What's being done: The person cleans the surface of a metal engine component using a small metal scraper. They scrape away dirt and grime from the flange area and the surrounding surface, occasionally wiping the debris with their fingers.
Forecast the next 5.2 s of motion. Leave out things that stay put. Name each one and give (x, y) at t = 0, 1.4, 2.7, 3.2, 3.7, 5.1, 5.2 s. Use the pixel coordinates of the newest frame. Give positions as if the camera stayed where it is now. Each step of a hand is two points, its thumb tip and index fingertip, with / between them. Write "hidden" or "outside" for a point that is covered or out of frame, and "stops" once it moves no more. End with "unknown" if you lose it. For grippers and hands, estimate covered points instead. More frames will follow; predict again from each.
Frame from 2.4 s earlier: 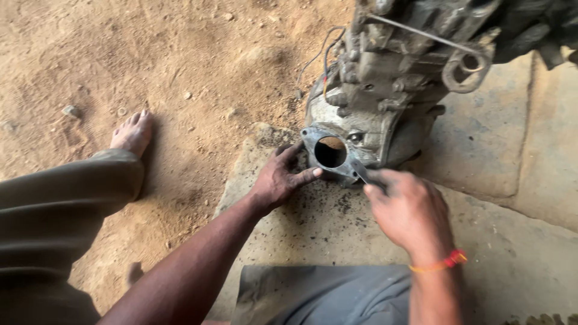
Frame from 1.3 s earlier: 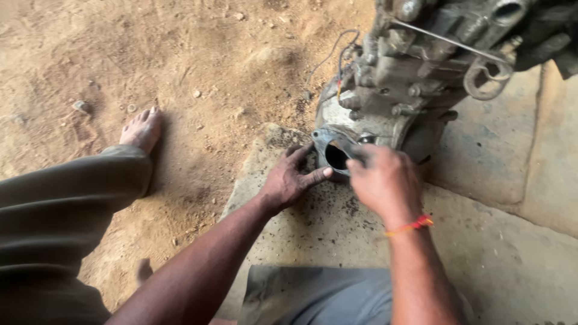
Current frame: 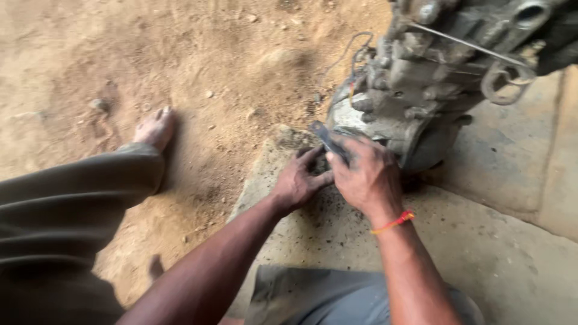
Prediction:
flat metal scraper blade: (331, 142) (342, 151) (351, 149) (360, 153) (358, 153) (349, 146) (333, 148)
right hand: (330, 155)/(331, 137) (357, 164)/(350, 150) (351, 163)/(353, 148) (363, 166)/(368, 152) (359, 166)/(363, 153) (349, 157)/(352, 145) (335, 157)/(337, 145)

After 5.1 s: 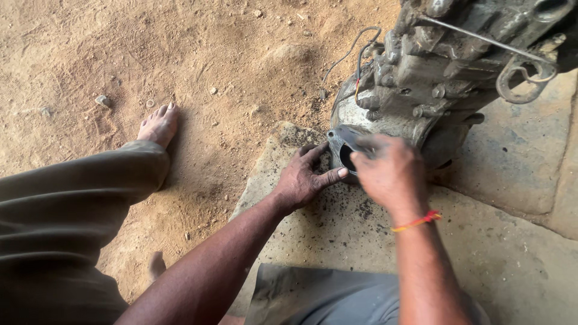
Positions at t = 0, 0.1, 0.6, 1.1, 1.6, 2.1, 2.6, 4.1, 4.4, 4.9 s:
flat metal scraper blade: (356, 144) (339, 144) (372, 153) (315, 155) (355, 146) (355, 142) (358, 137) (367, 151) (400, 179) (346, 194)
left hand: (346, 175)/(322, 142) (346, 175)/(324, 142) (346, 174)/(322, 141) (339, 170)/(325, 143) (346, 175)/(322, 142) (347, 175)/(323, 142) (346, 175)/(322, 142) (344, 174)/(321, 139) (336, 163)/(318, 144) (336, 161)/(342, 168)
right hand: (355, 154)/(358, 142) (341, 154)/(343, 142) (374, 164)/(380, 150) (325, 167)/(324, 152) (354, 154)/(356, 136) (355, 152)/(357, 135) (356, 151)/(357, 135) (372, 164)/(373, 150) (405, 196)/(411, 178) (370, 181)/(379, 173)

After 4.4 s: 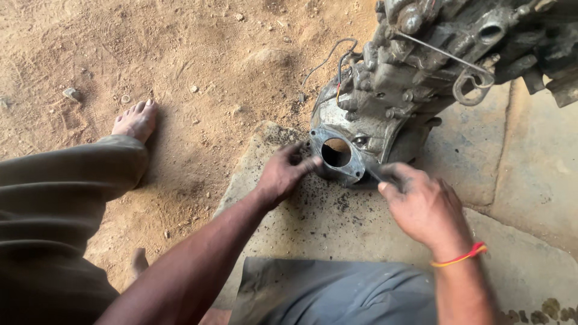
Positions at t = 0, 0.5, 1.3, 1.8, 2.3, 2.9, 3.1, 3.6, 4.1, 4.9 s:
flat metal scraper blade: (377, 173) (329, 189) (317, 190) (322, 188) (330, 191) (329, 192) (332, 189) (330, 194) (325, 190) hidden
left hand: (320, 161)/(302, 145) (321, 158)/(325, 165) (336, 150)/(332, 162) (340, 140)/(346, 146) (344, 144)/(347, 145) (341, 149)/(345, 155) (348, 142)/(350, 145) (346, 146)/(347, 153) (340, 147)/(343, 154) (345, 149)/(333, 151)
right hand: (381, 188)/(385, 173) (351, 175)/(359, 168) (380, 161)/(388, 155) (373, 161)/(388, 155) (370, 161)/(391, 156) (366, 160)/(387, 155) stops

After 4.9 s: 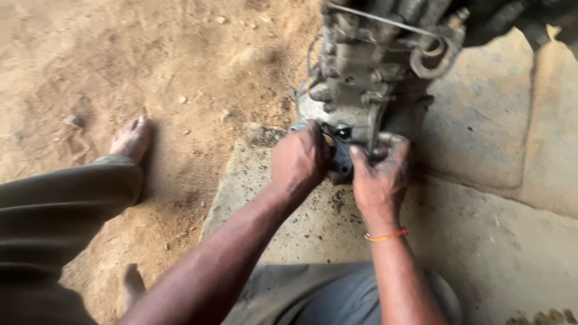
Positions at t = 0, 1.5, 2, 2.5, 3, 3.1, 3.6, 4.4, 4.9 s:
left hand: (329, 139)/(317, 142) (340, 143)/(324, 148) (335, 144)/(317, 144) (328, 141)/(308, 144) (314, 134)/(300, 142) (323, 128)/(308, 134) (326, 135)/(301, 135) (339, 145)/(327, 146) (331, 145)/(323, 130)

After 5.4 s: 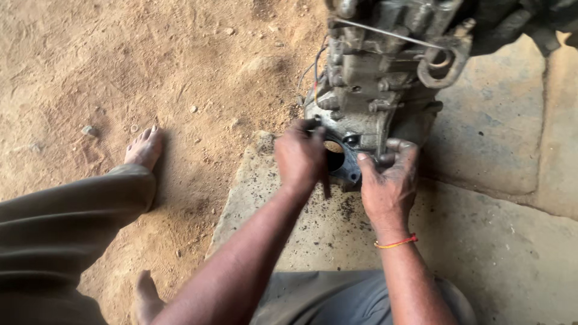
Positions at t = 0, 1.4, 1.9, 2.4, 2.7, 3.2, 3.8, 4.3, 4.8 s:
flat metal scraper blade: (323, 170) (322, 160) (335, 165) (350, 154) (356, 158) (381, 149) (374, 135) (380, 123) (382, 110)
left hand: (322, 130)/(318, 123) (330, 111)/(323, 111) (330, 121)/(324, 116) (339, 141)/(339, 143) (345, 150)/(340, 149) (341, 182)/(304, 131) (337, 177)/(305, 165) (342, 183)/(310, 154) (340, 184)/(313, 159)
right hand: (361, 157)/(388, 146) (367, 158)/(396, 148) (367, 159)/(397, 148) (356, 164)/(375, 150) (354, 173)/(357, 148) (384, 161)/(385, 139) (375, 149)/(385, 139) (375, 131)/(390, 124) (383, 125)/(397, 128)

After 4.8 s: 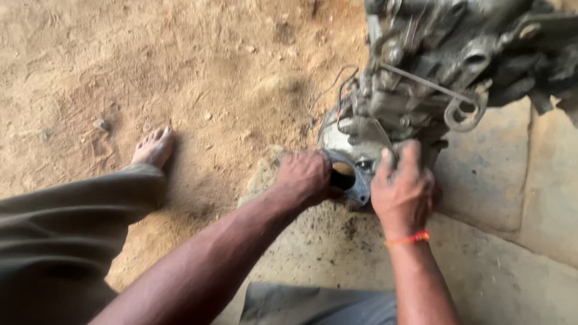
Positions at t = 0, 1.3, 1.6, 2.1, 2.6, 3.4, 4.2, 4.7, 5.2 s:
flat metal scraper blade: (385, 139) (369, 158) (359, 159) (343, 160) (345, 159) (364, 164) (372, 161) (359, 163) (357, 162)
left hand: (339, 200)/(316, 175) (346, 200)/(319, 155) (345, 198)/(317, 151) (348, 199)/(317, 156) (345, 200)/(314, 161) stops
right hand: (385, 152)/(397, 156) (375, 158)/(371, 164) (367, 155)/(363, 159) (352, 164)/(344, 166) (350, 161)/(345, 164) (366, 163)/(363, 175) (371, 165)/(374, 162) (360, 169)/(364, 163) (357, 169)/(361, 158)

